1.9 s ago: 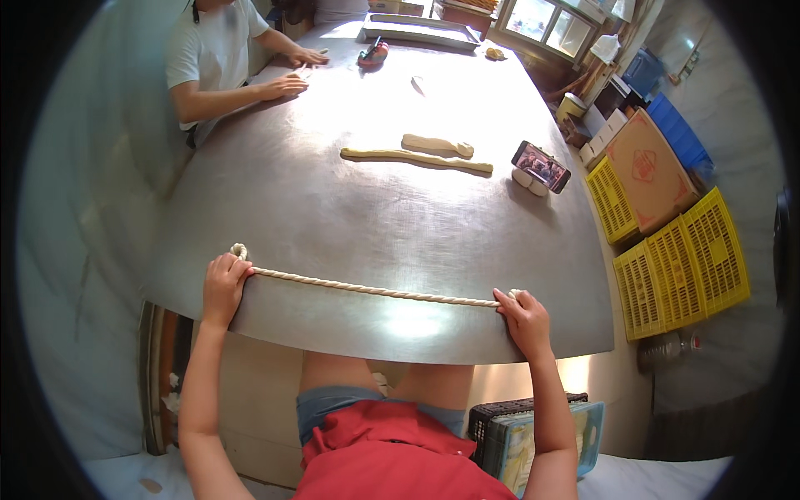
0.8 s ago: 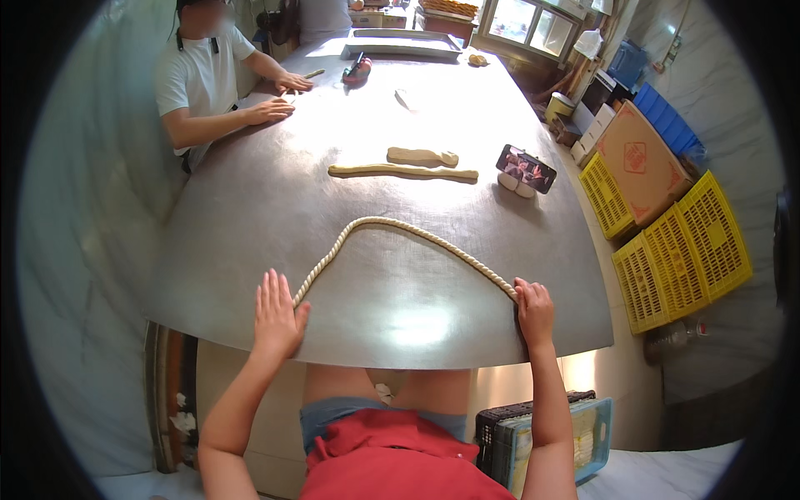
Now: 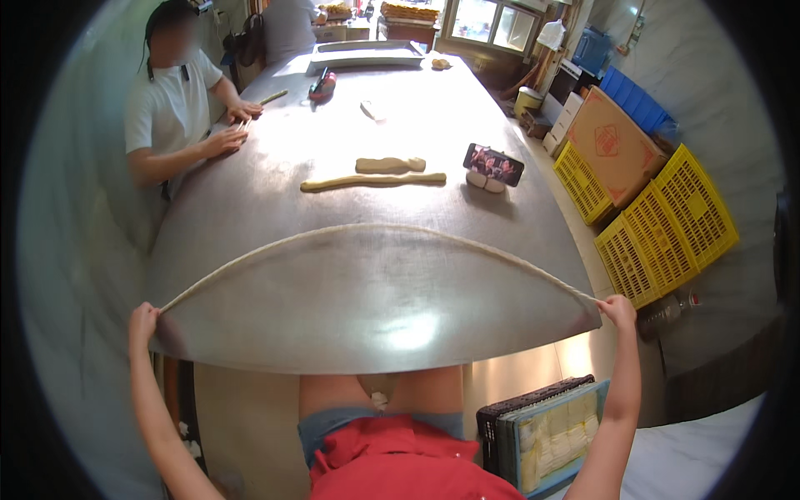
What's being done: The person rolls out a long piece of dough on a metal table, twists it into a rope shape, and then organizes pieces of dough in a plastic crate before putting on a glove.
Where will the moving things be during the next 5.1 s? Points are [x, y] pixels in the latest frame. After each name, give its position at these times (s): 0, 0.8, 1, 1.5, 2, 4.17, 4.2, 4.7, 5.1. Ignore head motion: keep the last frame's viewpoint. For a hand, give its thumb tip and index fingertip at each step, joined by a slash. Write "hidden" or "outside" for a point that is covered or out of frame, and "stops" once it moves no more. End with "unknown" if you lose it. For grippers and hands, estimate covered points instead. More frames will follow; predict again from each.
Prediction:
twisted dough rope: [375, 225] [428, 193] [427, 197] [403, 234] [397, 229] [398, 191] [397, 192] [397, 197] [386, 214]
left hand: [153, 308]/[147, 312] [273, 284]/[267, 268] [296, 348]/[292, 328] [247, 282]/[243, 278] [311, 357]/[291, 336] [232, 301]/[228, 290] [235, 306]/[231, 295] [256, 349]/[245, 328] [220, 318]/[215, 304]
right hand: [607, 302]/[607, 308] [544, 274]/[565, 264] [518, 314]/[525, 295] [522, 330]/[537, 310] [534, 300]/[540, 293] [524, 318]/[529, 301] [519, 325]/[525, 307] [537, 310]/[545, 295] [544, 330]/[546, 317]

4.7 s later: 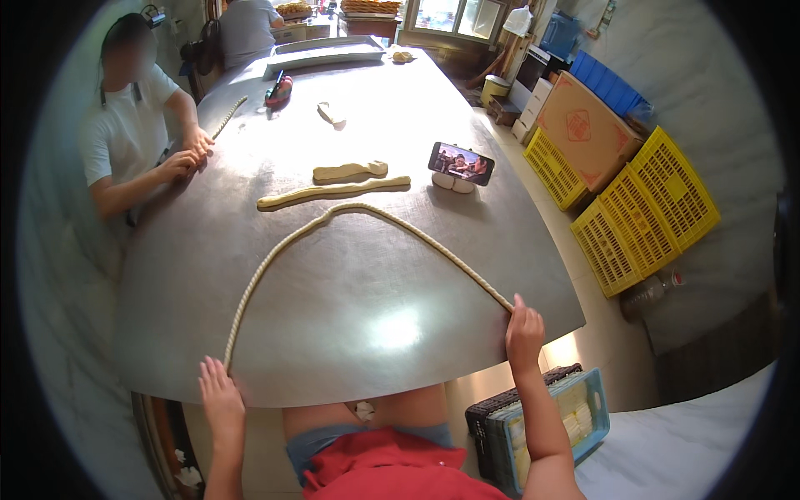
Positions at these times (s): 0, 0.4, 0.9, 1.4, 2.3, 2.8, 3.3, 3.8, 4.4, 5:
twisted dough rope: [352, 206] [341, 226] [351, 236] [344, 364] [474, 306] [330, 236] [350, 264] [326, 297] [303, 316] [292, 342]
left hand: [227, 380]/[213, 360] [187, 350]/[180, 336] [212, 359]/[198, 340] [88, 344]/[90, 344] [257, 345]/[264, 342] [284, 355]/[290, 343] [270, 275]/[267, 272] [211, 283]/[212, 281] [210, 299]/[210, 294] [212, 333]/[217, 325]
right hand: [512, 312]/[519, 296] [520, 331]/[521, 317] [556, 306]/[563, 301] [597, 277]/[599, 276] [648, 105]/[641, 98] [429, 325]/[427, 317] [433, 258]/[439, 254] [449, 291]/[447, 282] [422, 378]/[406, 354] [377, 331]/[376, 316]

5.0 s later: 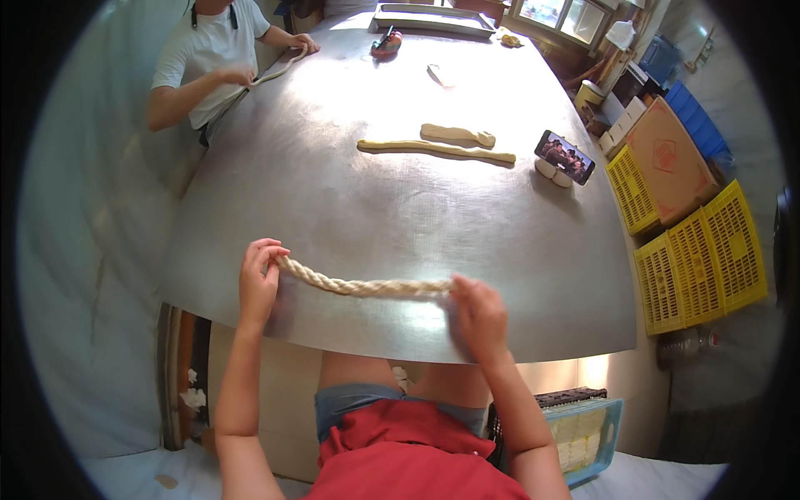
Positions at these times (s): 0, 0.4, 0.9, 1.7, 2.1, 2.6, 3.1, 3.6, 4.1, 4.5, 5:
twisted dough rope: [362, 289] [379, 296] [446, 346] [456, 307] [464, 309] [421, 365] [444, 25] stops
long dough strip: [436, 149] [436, 149] [436, 149] [436, 149] [436, 149] [436, 149] [436, 149] [438, 151] [447, 182] [443, 307] [446, 307]
left hand: [275, 263]/[283, 256] [287, 296]/[290, 278] [339, 357]/[350, 344] [463, 321]/[486, 294] [465, 320]/[486, 284] [382, 349]/[386, 344] [374, 181]/[380, 168] [373, 158]/[367, 137] [379, 204]/[379, 190] [356, 287]/[360, 271] [435, 311]/[435, 303]
right hand: [454, 296]/[458, 282] [469, 320]/[475, 298] [542, 340]/[546, 331] [473, 322]/[481, 297] [493, 320]/[506, 286] [466, 373]/[457, 358] [497, 199]/[505, 165] [499, 171]/[508, 154] [501, 224]/[501, 213] [523, 305]/[524, 285] [452, 310]/[456, 306]

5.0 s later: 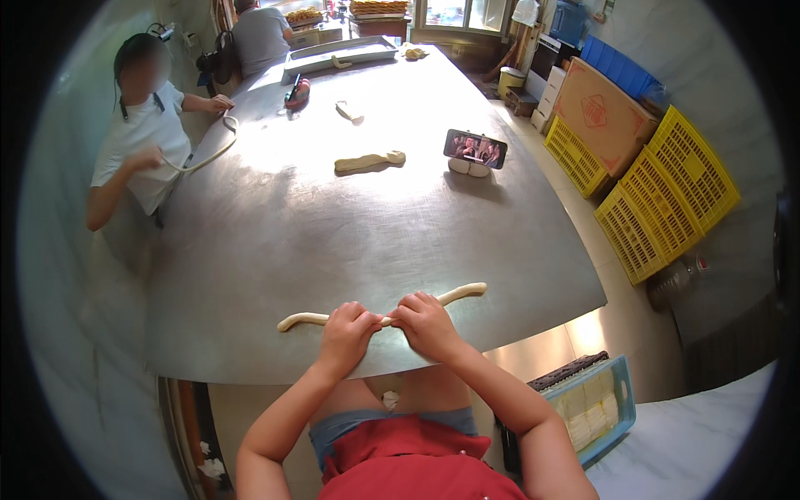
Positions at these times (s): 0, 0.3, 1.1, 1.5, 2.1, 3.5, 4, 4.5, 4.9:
long dough strip: [386, 321] [387, 322] [387, 321] [378, 317] [372, 273] [373, 268] [373, 276] [389, 333] [384, 304]
left hand: [381, 327]/[378, 320] [349, 332]/[353, 323] [291, 333]/[291, 323] [255, 322]/[254, 313] [381, 251]/[360, 231] [323, 254]/[311, 235] [277, 263]/[263, 248] [278, 352]/[260, 330] [293, 307]/[283, 285]
right hand: [397, 322]/[400, 318] [424, 317]/[425, 309] [489, 307]/[487, 299] [497, 296]/[495, 287] [367, 271]/[372, 237] [412, 236]/[426, 212] [456, 233]/[477, 214] [483, 314]/[514, 288] [495, 265]/[508, 243]

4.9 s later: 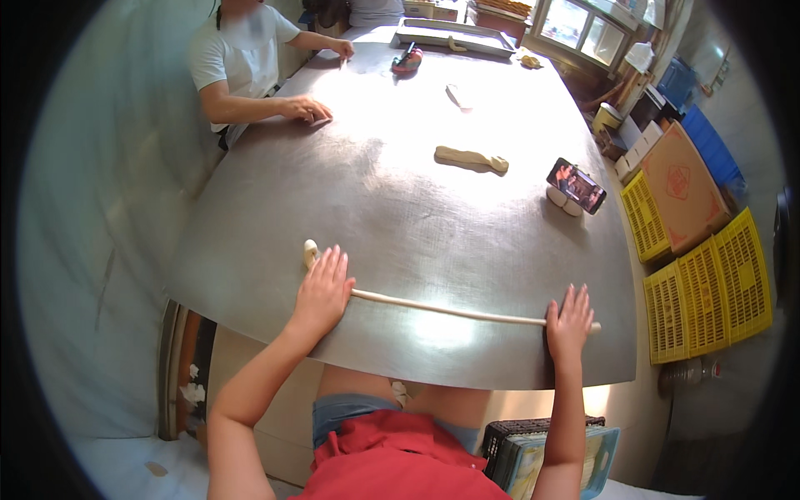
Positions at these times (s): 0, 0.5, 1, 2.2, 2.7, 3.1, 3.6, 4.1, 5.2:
long dough strip: [444, 310] [436, 307] [437, 312] [433, 353] [437, 323] [441, 283] [441, 334] [362, 309] [434, 325]
left hand: [349, 280]/[345, 255] [320, 260]/[311, 251] [345, 281]/[342, 253] [256, 301]/[253, 278] [249, 284]/[246, 263] [250, 216]/[245, 202] [241, 313]/[240, 304] [195, 217]/[198, 209] [319, 289]/[318, 281]

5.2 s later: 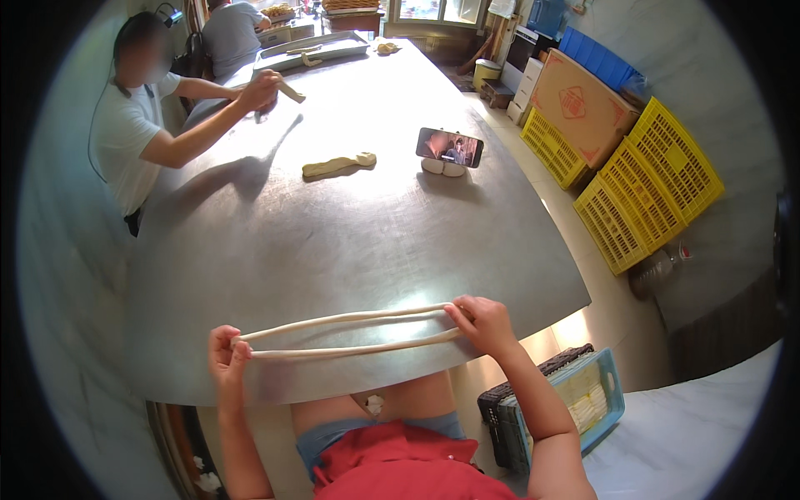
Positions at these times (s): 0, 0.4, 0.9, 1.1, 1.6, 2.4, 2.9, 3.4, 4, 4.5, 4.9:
long dough strip: [348, 334] [339, 313] [350, 299] [356, 320] [357, 317] [353, 287] [358, 289] [363, 294] [370, 318] [372, 323] [364, 294]
left hand: [236, 339]/[235, 333] [254, 329]/[257, 305] [267, 320]/[262, 307] [293, 369]/[280, 336] [292, 362]/[287, 342] [289, 305]/[278, 281] [298, 311]/[291, 293] [311, 322]/[304, 294] [320, 359]/[320, 335] [330, 367]/[326, 334] [318, 303]/[316, 276]
right hand: [450, 308]/[457, 307] [414, 289]/[414, 272] [429, 294]/[424, 280] [430, 326]/[421, 308] [429, 324]/[424, 307] [427, 291]/[426, 274] [429, 290]/[426, 273] [434, 294]/[429, 278] [437, 317]/[431, 296] [438, 321]/[433, 305] [427, 291]/[423, 276]

